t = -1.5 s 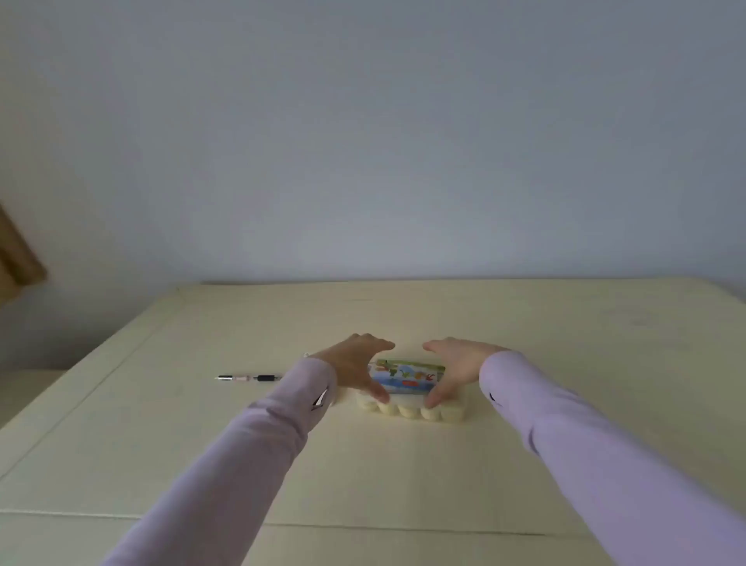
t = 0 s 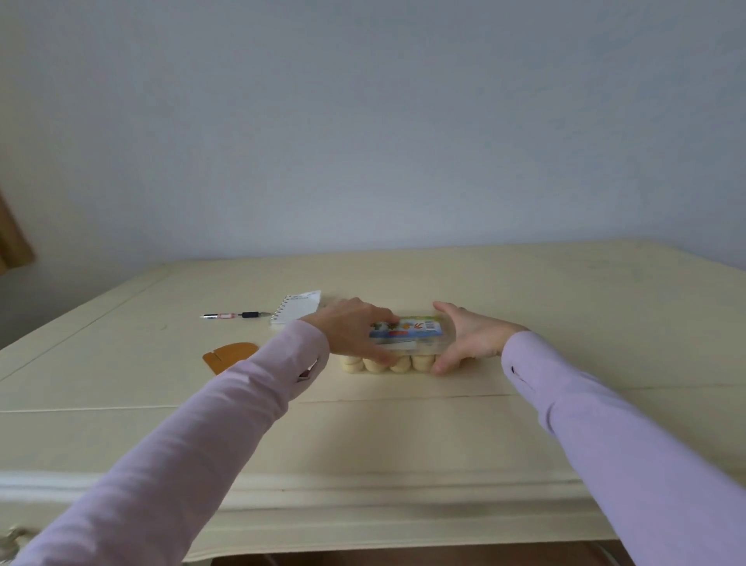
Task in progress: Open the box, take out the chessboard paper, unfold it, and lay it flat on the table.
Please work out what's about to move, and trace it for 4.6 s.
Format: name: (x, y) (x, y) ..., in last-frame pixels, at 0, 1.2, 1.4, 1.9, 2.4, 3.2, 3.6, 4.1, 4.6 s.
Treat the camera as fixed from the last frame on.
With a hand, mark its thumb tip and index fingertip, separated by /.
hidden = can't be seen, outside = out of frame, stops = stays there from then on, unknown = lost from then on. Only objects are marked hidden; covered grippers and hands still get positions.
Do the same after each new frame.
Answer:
clear plastic box lid: (402, 331) (369, 286) (365, 286) (346, 302) (335, 324) hidden hidden hidden hidden
white gridded chessboard paper: hidden (369, 321) (369, 321) (369, 321) (374, 314) (364, 279) (363, 314) (369, 297) (375, 269)
left hand: (397, 356)/(398, 317) (361, 273)/(357, 276) (358, 270)/(355, 276) (352, 278)/(334, 274) (357, 288)/(351, 294) (330, 230)/(348, 260) (336, 279)/(317, 288) (295, 274)/(297, 297) (337, 247)/(355, 253)
right hand: (429, 370)/(433, 301) (438, 313)/(440, 315) (437, 328)/(435, 324) (441, 318)/(437, 320) (440, 303)/(444, 310) (400, 277)/(411, 288) (385, 260)/(410, 257) (430, 243)/(428, 274) (434, 245)/(439, 260)

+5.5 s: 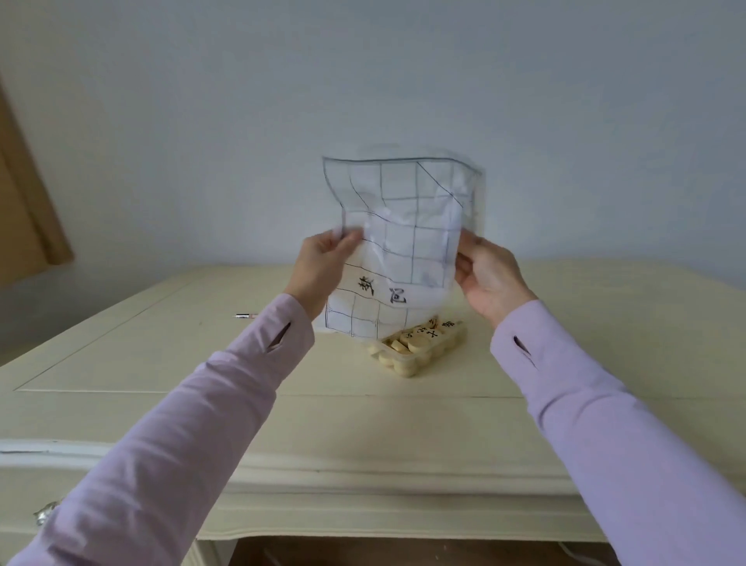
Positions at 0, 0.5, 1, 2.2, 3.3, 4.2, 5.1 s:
clear plastic box of chess pieces: (417, 344) (417, 344) (417, 344) (417, 344) (386, 336) (361, 324) (361, 324)
white gridded chessboard paper: (396, 245) (458, 308) (478, 378) (486, 341) (509, 358) (522, 372) (524, 375)
left hand: (359, 233)/(369, 232) (373, 323)/(387, 322) (391, 314)/(349, 288) (398, 316)/(383, 260) (381, 356)/(373, 351) (457, 395)/(458, 372) (457, 350)/(453, 346)
right hand: (444, 241)/(445, 238) (553, 230)/(524, 260) (543, 314)/(551, 324) (558, 312)/(612, 303) (448, 375)/(468, 343) (501, 382)/(507, 376) (534, 360)/(554, 356)

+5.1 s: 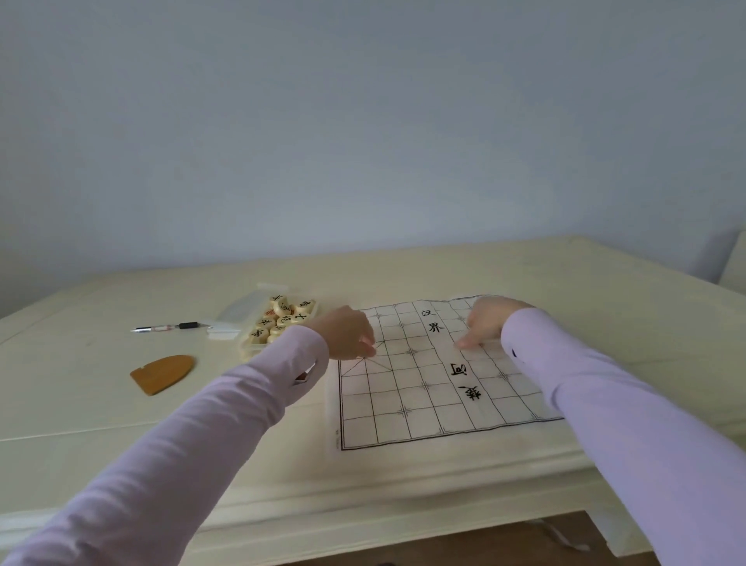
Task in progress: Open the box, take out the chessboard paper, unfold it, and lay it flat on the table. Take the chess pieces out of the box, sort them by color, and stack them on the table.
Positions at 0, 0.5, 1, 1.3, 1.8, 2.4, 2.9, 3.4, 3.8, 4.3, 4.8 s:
clear plastic box of chess pieces: (277, 327) (277, 327) (291, 333) (282, 325) (248, 291) (191, 271) (192, 290) (181, 297) stops
clear plastic box lid: (242, 310) (242, 310) (242, 310) (242, 310) (242, 310) (242, 310) (230, 303) (242, 301) (235, 292) (236, 282) (236, 277)
white gridded chessboard paper: (451, 361) (447, 361) (393, 364) (393, 364) (393, 364) (393, 364) (393, 364) (393, 364) (393, 364) (393, 364) (376, 360)
small white spiral notebook: (232, 323) (232, 323) (232, 323) (232, 323) (232, 323) (232, 323) (232, 323) (232, 323) (231, 320) (238, 311) (267, 293)
left hand: (378, 345)/(376, 340) (378, 347)/(381, 325) (297, 357)/(290, 337) (268, 344)/(261, 340) (227, 304)/(223, 306) (157, 280)/(162, 279) (173, 288)/(177, 288) (223, 315)/(223, 314) (214, 306)/(216, 309) (220, 295)/(217, 295) (248, 282)/(238, 300)
right hand: (454, 347)/(474, 340) (428, 345)/(437, 313) (352, 374)/(362, 329) (339, 382)/(348, 335) (276, 394)/(302, 352) (246, 303)/(255, 298) (231, 328)/(242, 313) (261, 300)/(257, 299) (261, 302)/(255, 298) (253, 295)/(254, 292) (289, 297)/(283, 292)

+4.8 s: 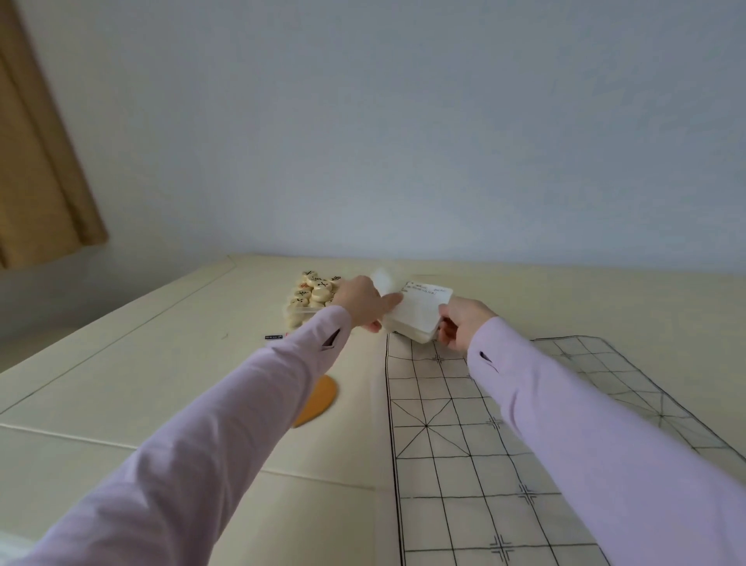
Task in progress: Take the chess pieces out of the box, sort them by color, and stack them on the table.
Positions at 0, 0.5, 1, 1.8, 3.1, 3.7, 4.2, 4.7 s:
clear plastic box of chess pieces: (311, 299) (311, 299) (311, 299) (311, 299) (311, 299) (311, 299) (315, 300) (327, 237)
clear plastic box lid: (382, 285) hidden hidden hidden (377, 310) stops
white gridded chessboard paper: (542, 420) (510, 406) (517, 410) (524, 411) (537, 432) stops
small white spiral notebook: (417, 310) (425, 275) (405, 260) (452, 294) stops
pink and black pen: (274, 337) (274, 337) (274, 337) (274, 337) (274, 337) (274, 337) (302, 339) (299, 335)
left hand: (398, 294)/(382, 314) (406, 268)/(403, 247) (383, 247)/(380, 231) (468, 418)/(464, 351) (359, 406)/(368, 362) (281, 348)/(296, 333) (279, 332)/(288, 332) (294, 337)/(277, 346)
right hand: (442, 319)/(438, 313) (464, 323)/(468, 313) (479, 368)/(490, 336) (515, 411)/(527, 357) (445, 379)/(467, 342) (346, 318)/(344, 310) (330, 312)/(331, 304) (342, 261)/(345, 260)

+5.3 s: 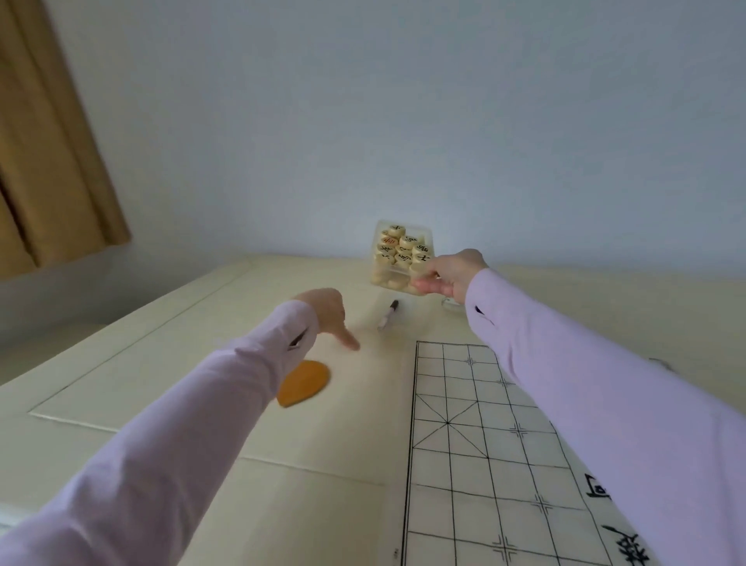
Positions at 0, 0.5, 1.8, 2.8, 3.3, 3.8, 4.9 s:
clear plastic box of chess pieces: (402, 257) (394, 272) (283, 405) (332, 383) (522, 412) (572, 467) (579, 481)
flat orange-brown rounded piece: (302, 382) (336, 318) (345, 289) stops
handful of round wooden chess pieces: hidden hidden hidden hidden hidden (528, 417) (546, 409)
left hand: (359, 343)/(339, 323) (329, 331)/(332, 300) (280, 384)/(293, 362) (287, 365)/(283, 384) (433, 357)/(430, 377) (474, 402)/(452, 440) (555, 425)/(567, 395)
right hand: (421, 276)/(425, 269) (418, 286)/(420, 281) (343, 394)/(334, 405) (388, 392)/(386, 394) (600, 371)/(576, 387) (615, 409)/(592, 405) (584, 437)/(583, 395)

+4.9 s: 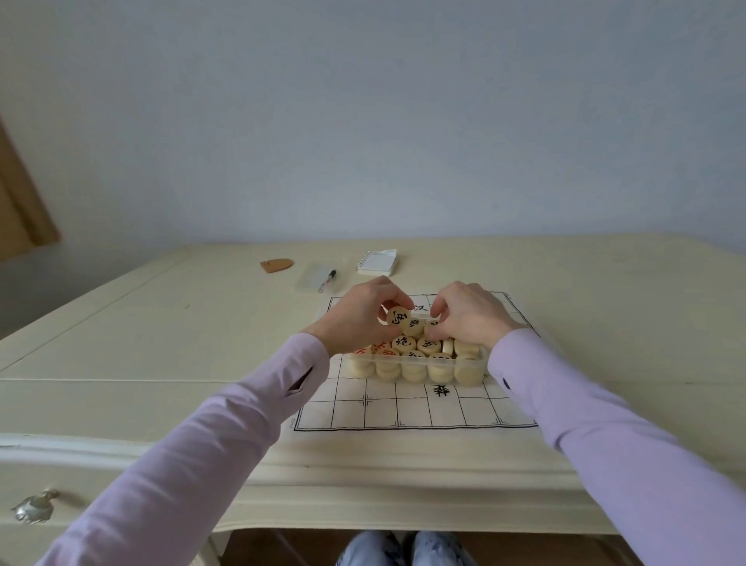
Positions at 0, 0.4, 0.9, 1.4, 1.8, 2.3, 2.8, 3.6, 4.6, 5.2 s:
handful of round wooden chess pieces: (397, 316) (387, 317) (400, 324) (396, 336) (397, 340) (382, 323) (283, 325) (259, 343) (253, 345) (253, 345)
handful of round wooden chess pieces: (435, 327) (431, 324) (437, 326) (435, 331) (429, 334) (431, 329) (319, 321) (285, 339) (268, 335) (268, 335)
left hand: (403, 326)/(412, 307) (396, 327)/(398, 309) (419, 334)/(412, 321) (394, 348)/(417, 335) (407, 350)/(413, 338) (390, 331)/(393, 317) (292, 331)/(290, 327) (274, 351)/(281, 324) (395, 334)/(404, 316) (405, 344)/(423, 319)
right hand: (425, 334)/(431, 310) (428, 336)/(419, 316) (430, 338)/(414, 318) (425, 350)/(418, 334) (424, 349)/(422, 339) (423, 346)/(421, 335) (314, 325)/(318, 326) (293, 335)/(293, 324) (431, 335)/(421, 325) (433, 344)/(436, 322)

